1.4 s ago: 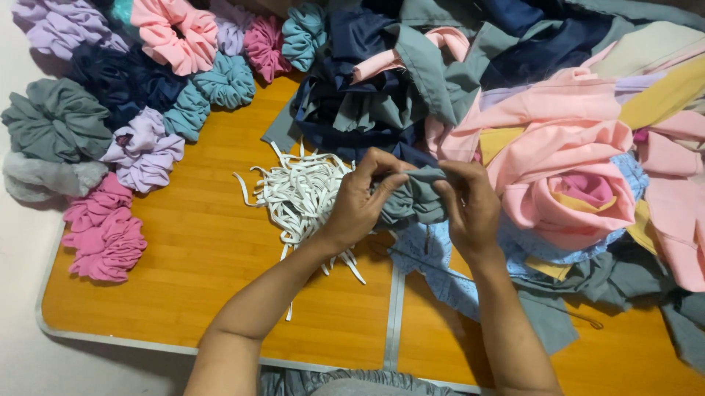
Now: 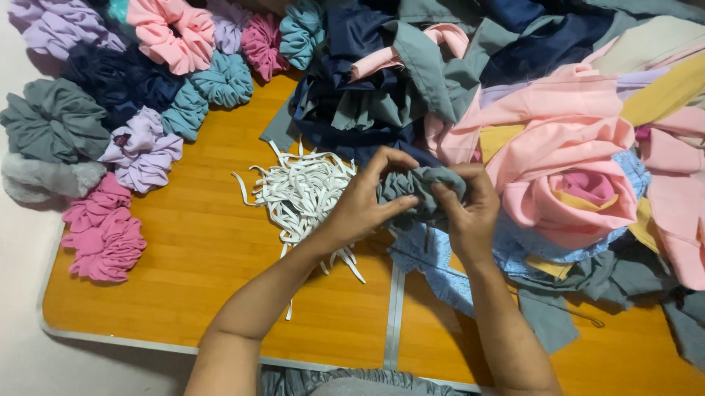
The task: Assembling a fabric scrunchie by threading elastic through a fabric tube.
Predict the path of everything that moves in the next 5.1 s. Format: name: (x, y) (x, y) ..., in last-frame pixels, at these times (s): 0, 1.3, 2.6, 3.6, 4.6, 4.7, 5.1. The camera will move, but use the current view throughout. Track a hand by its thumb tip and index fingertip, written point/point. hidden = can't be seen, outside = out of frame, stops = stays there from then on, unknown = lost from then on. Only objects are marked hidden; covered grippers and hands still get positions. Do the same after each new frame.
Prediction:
grey-green fabric scrunchie: (419, 196) (419, 206) (410, 207) (412, 209) (431, 197) (430, 192) (419, 196)
left hand: (419, 199)/(414, 161) (419, 198)/(416, 184) (394, 180)/(391, 185) (415, 202)/(418, 198) (423, 218)/(416, 174) (416, 204)/(409, 178) (405, 195)/(381, 192)
right hand: (436, 181)/(447, 176) (443, 191)/(436, 186) (423, 200)/(423, 189) (414, 204)/(412, 187) (475, 179)/(472, 178) (480, 182)/(475, 172) (452, 189)/(454, 184)

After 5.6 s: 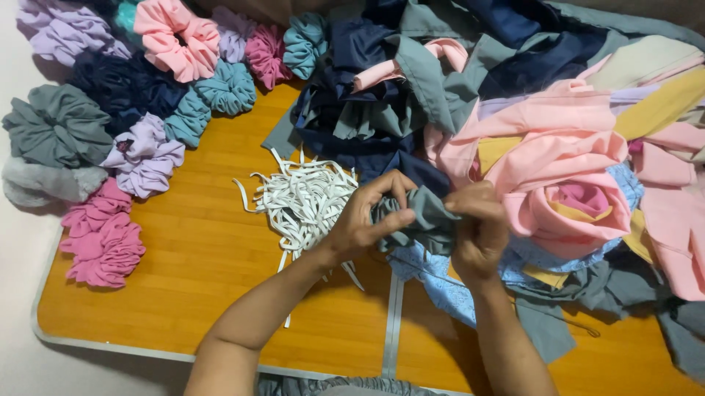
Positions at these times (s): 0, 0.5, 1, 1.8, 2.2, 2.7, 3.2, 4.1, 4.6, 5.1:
grey-green fabric scrunchie: (421, 220) (413, 208) (418, 221) (432, 209) (418, 213) (425, 206) (411, 216) (412, 214) (428, 217) (405, 223)
left hand: (411, 216)/(407, 212) (397, 208)/(405, 205) (423, 218)/(412, 193) (420, 213)/(415, 193) (411, 198)/(418, 198) (418, 201)/(419, 167) (423, 212)/(420, 189) (415, 202)/(405, 187) (416, 223)/(413, 195) (403, 185)/(395, 173)
right hand: (458, 206)/(451, 210) (450, 197)/(442, 185) (438, 201)/(435, 197) (494, 183)/(492, 176) (474, 188)/(458, 158) (468, 188)/(464, 190) (413, 222)/(414, 181) (412, 233)/(412, 176) (478, 187)/(482, 181) (419, 202)/(417, 181)

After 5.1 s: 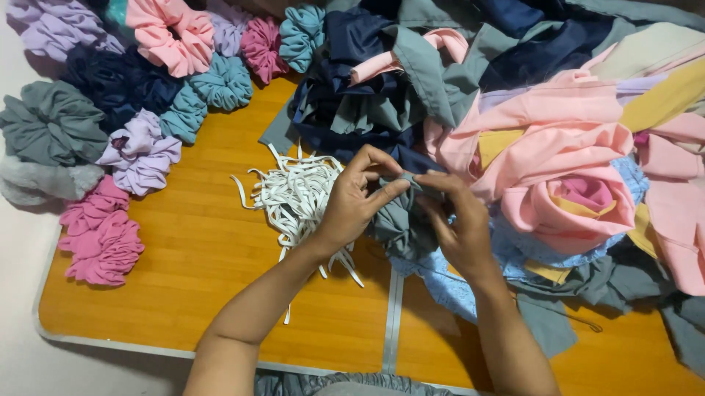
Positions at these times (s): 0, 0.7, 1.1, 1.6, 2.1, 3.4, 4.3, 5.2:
grey-green fabric scrunchie: (405, 220) (419, 214) (409, 216) (425, 216) (407, 216) (419, 211) (426, 207) (422, 211)
left hand: (403, 182)/(395, 169) (399, 188)/(410, 173) (396, 182)/(408, 178) (402, 192)/(410, 174) (409, 180)/(411, 174) (402, 194)/(398, 179) (408, 205)/(411, 196) (417, 208)/(409, 178)
right hand: (419, 199)/(417, 177) (468, 186)/(459, 162) (439, 190)/(440, 184) (481, 185)/(477, 181) (417, 196)/(421, 184) (472, 194)/(460, 191) (493, 196)/(491, 195) (462, 192)/(462, 156)

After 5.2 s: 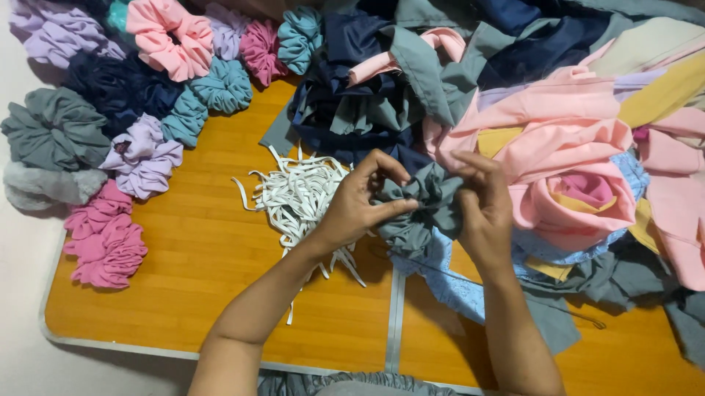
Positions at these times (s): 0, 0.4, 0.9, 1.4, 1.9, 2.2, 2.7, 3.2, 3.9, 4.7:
grey-green fabric scrunchie: (421, 209) (420, 211) (427, 220) (422, 224) (432, 220) (430, 226) (430, 228) (425, 226) (413, 195) (418, 193)
left hand: (416, 207)/(407, 177) (415, 214)/(409, 184) (422, 221)/(412, 200) (429, 228)/(423, 185) (410, 223)/(418, 211) (430, 225)/(399, 220) (430, 235)/(414, 207) (414, 209)/(411, 188) (403, 191)/(397, 181) (424, 216)/(404, 205)
right hand: (461, 190)/(459, 154) (456, 178)/(455, 181) (462, 174)/(458, 179) (470, 176)/(464, 177) (488, 166)/(486, 171) (475, 171)/(474, 176) (469, 170)/(467, 176) (440, 204)/(463, 170) (410, 202)/(418, 201) (429, 197)/(427, 183)

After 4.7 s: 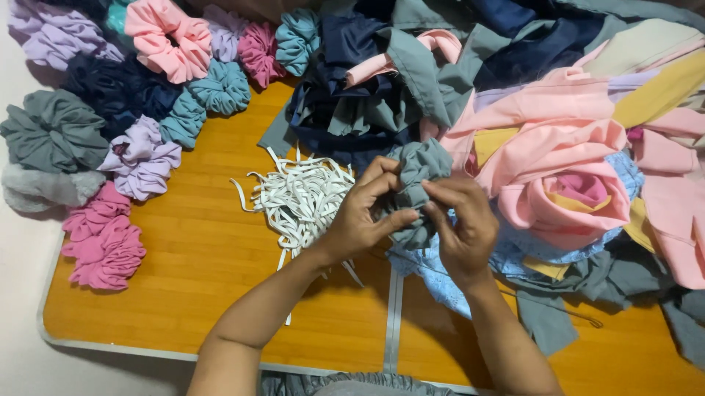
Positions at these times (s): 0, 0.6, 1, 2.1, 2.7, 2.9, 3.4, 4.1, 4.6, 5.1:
grey-green fabric scrunchie: (416, 192) (411, 196) (414, 194) (412, 202) (406, 227) (418, 235) (415, 250) (427, 228) (415, 212) (414, 192)
left hand: (423, 216)/(403, 205) (408, 201)/(392, 214) (416, 232)/(401, 227) (412, 219)/(396, 228) (409, 212)/(398, 234) (420, 219)/(419, 231) (420, 220)/(422, 239) (416, 211)/(404, 186) (413, 198)/(424, 159) (417, 199)/(401, 159)
right hand: (428, 196)/(426, 183) (425, 201)/(421, 197) (434, 204)/(429, 200) (425, 208)/(425, 223) (413, 226)/(417, 233) (429, 210)/(433, 230) (424, 211)/(436, 231) (426, 198)/(434, 183) (420, 217)/(427, 153) (417, 216)/(450, 141)

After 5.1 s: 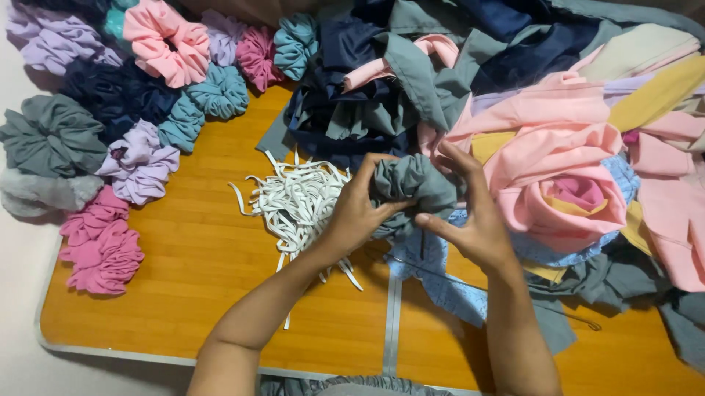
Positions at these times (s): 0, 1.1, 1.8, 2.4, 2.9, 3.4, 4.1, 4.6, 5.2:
grey-green fabric scrunchie: (412, 194) (408, 234) (405, 236) (406, 203) (398, 201) (321, 139) (215, 10) stops
navy satin fabric tube: (527, 47) (527, 47) (527, 47) (527, 47) (527, 47) (527, 47) (527, 47) (527, 47) (536, 27)
left hand: (415, 201)/(399, 161) (404, 193)/(410, 179) (406, 205)/(424, 192) (397, 196)/(386, 170) (371, 169)/(388, 126) (333, 154)/(307, 113) (224, 13)/outside (337, 67)/(341, 63) (425, 4)/outside
right hand: (415, 218)/(447, 143) (416, 208)/(413, 171) (408, 222)/(420, 162) (430, 192)/(434, 174) (427, 198)/(443, 174) (410, 190)/(422, 148) (417, 201)/(413, 168) (447, 205)/(437, 186) (457, 209)/(448, 186)

